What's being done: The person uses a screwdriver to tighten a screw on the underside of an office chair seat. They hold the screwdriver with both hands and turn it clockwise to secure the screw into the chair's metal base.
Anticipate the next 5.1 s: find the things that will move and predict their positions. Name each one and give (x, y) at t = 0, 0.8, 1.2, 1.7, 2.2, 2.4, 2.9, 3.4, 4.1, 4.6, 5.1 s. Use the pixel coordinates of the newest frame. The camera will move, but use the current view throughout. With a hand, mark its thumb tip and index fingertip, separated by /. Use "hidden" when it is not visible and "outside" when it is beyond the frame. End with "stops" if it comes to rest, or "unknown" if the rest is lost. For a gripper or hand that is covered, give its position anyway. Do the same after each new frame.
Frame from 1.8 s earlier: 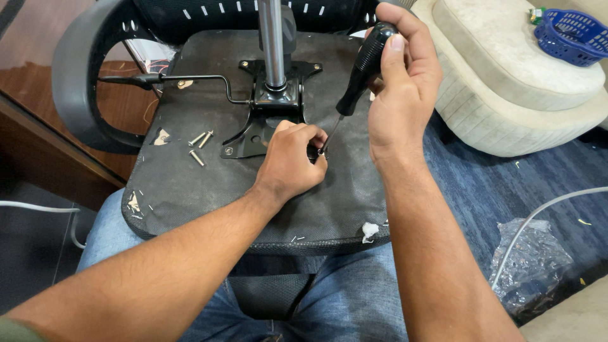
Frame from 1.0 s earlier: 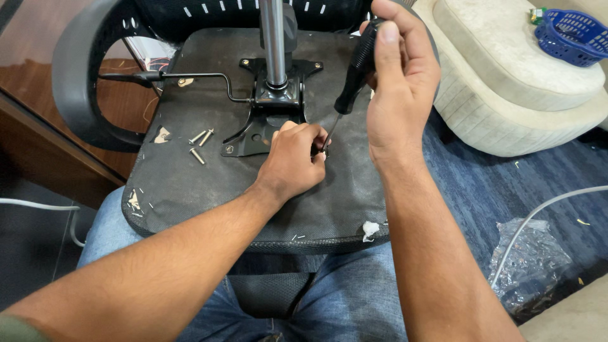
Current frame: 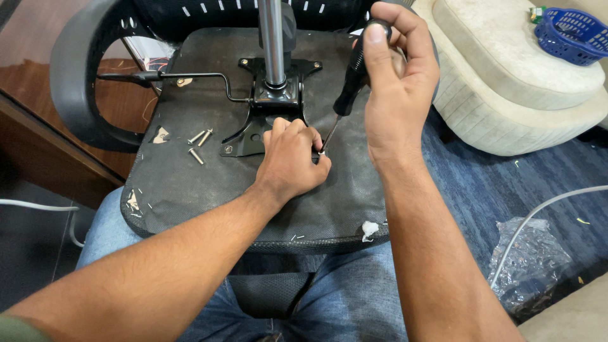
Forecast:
black-handled screwdriver: (352, 83) (350, 84) (370, 80) (380, 84) (382, 84) (380, 83) (369, 81) (360, 87) (346, 84) (348, 84) (352, 82)
right hand: (376, 35)/(377, 16) (387, 31)/(368, 12) (424, 24)/(399, 8) (434, 30)/(411, 11) (435, 31)/(411, 14) (437, 29)/(412, 12) (426, 26)/(401, 11) (372, 35)/(383, 17) (373, 35)/(358, 19) (384, 34)/(363, 20) (377, 32)/(369, 7)

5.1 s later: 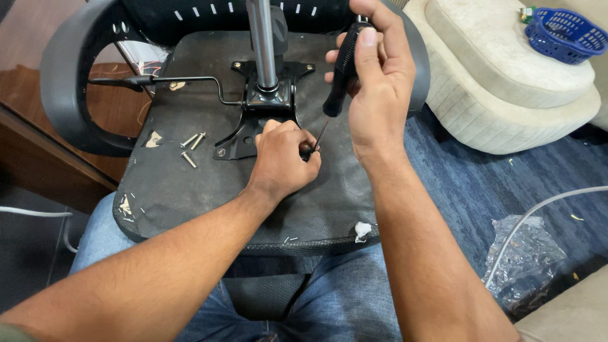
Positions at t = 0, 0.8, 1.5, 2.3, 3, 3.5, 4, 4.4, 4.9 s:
left hand: (315, 155)/(312, 150) (312, 156)/(310, 151) (313, 148)/(317, 141) (310, 141)/(320, 136) (310, 140)/(318, 134) (309, 141)/(316, 136) (315, 141)/(320, 135) (314, 142)/(320, 140) (310, 140)/(319, 137)
right hand: (363, 34)/(356, 10) (365, 34)/(353, 10) (357, 39)/(354, 15) (361, 37)/(351, 13) (356, 24)/(345, 4) (342, 24)/(339, 6) (341, 26)/(340, 6) (360, 24)/(346, 2) (357, 22)/(341, 3)

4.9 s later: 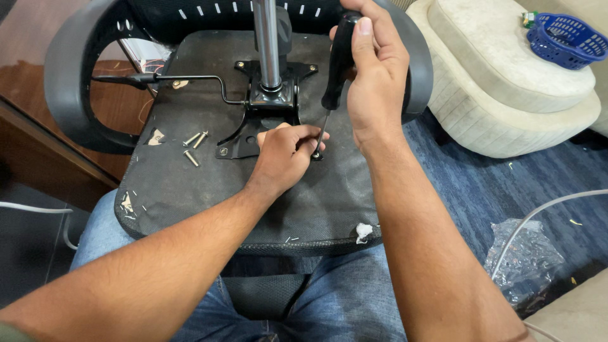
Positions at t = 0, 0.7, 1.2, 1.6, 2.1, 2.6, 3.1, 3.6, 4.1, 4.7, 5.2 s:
black-handled screwdriver: (335, 80) (339, 81) (339, 81) (337, 83) (340, 83) (341, 82) (349, 86) (348, 86) stops
right hand: (363, 22)/(346, 3) (374, 19)/(352, 8) (370, 23)/(351, 9) (350, 26)/(345, 12) (346, 27)/(347, 6) (359, 24)/(355, 11) (350, 36)/(365, 3) (352, 36)/(362, 8) (346, 38)/(354, 21) (370, 36)/(372, 9) (356, 32)/(369, 3)

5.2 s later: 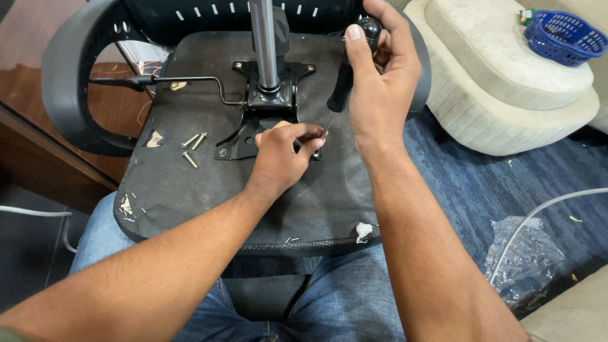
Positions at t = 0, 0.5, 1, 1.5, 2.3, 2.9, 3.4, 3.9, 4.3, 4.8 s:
right hand: (352, 32)/(365, 3) (368, 27)/(363, 8) (364, 29)/(370, 2) (355, 33)/outside (372, 31)/(371, 6) (365, 27)/outside (354, 26)/(357, 9) (362, 24)/(353, 8) (377, 22)/(348, 11) (375, 28)/(354, 16)

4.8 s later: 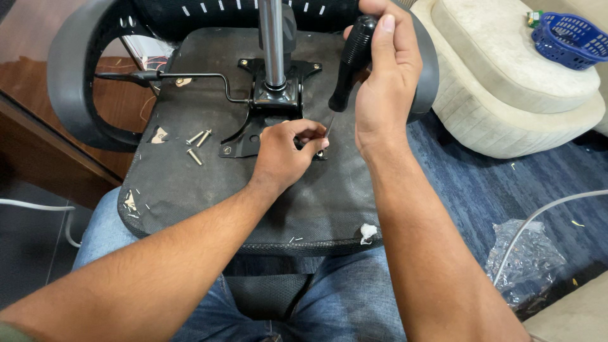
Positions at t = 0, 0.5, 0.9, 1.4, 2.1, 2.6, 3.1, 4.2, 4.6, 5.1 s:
black-handled screwdriver: (346, 81) (346, 82) (351, 81) (358, 82) (350, 81) (349, 78) (349, 77) (351, 80) stops
left hand: (326, 141)/(323, 131) (315, 144)/(325, 131) (326, 140)/(327, 132) (320, 144)/(326, 136) (321, 142)/(327, 137) (318, 157)/(324, 140) (320, 156)/(323, 140) (319, 156)/(324, 151) stops
right hand: (384, 25)/(364, 13) (390, 21)/(363, 10) (366, 25)/(366, 8) (386, 24)/(380, 25) (372, 24)/(372, 11) (389, 21)/(370, 5) (382, 17)/(365, 3) (378, 17)/(368, 8) (393, 16)/(368, 11) (402, 14)/(367, 16)

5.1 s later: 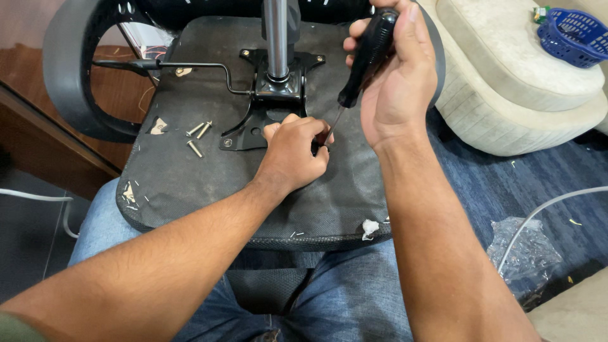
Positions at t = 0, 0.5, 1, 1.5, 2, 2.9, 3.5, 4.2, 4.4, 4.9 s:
left hand: (324, 152)/(327, 145) (323, 150)/(327, 146) (320, 151)/(329, 144) (320, 148)/(329, 141) (329, 139)/(334, 133) (333, 137)/(331, 132) (331, 134)/(336, 125) (335, 136)/(330, 128) (330, 136)/(330, 128) (325, 131)/(330, 125)
right hand: (414, 5)/(378, 7) (404, 8)/(382, 1) (404, 4)/(378, 3) (383, 14)/(374, 12) (400, 11)/(374, 20) (412, 13)/(369, 36) (419, 12)/(373, 12) (384, 26)/(371, 15) (391, 27)/(385, 22) (407, 23)/(373, 33)

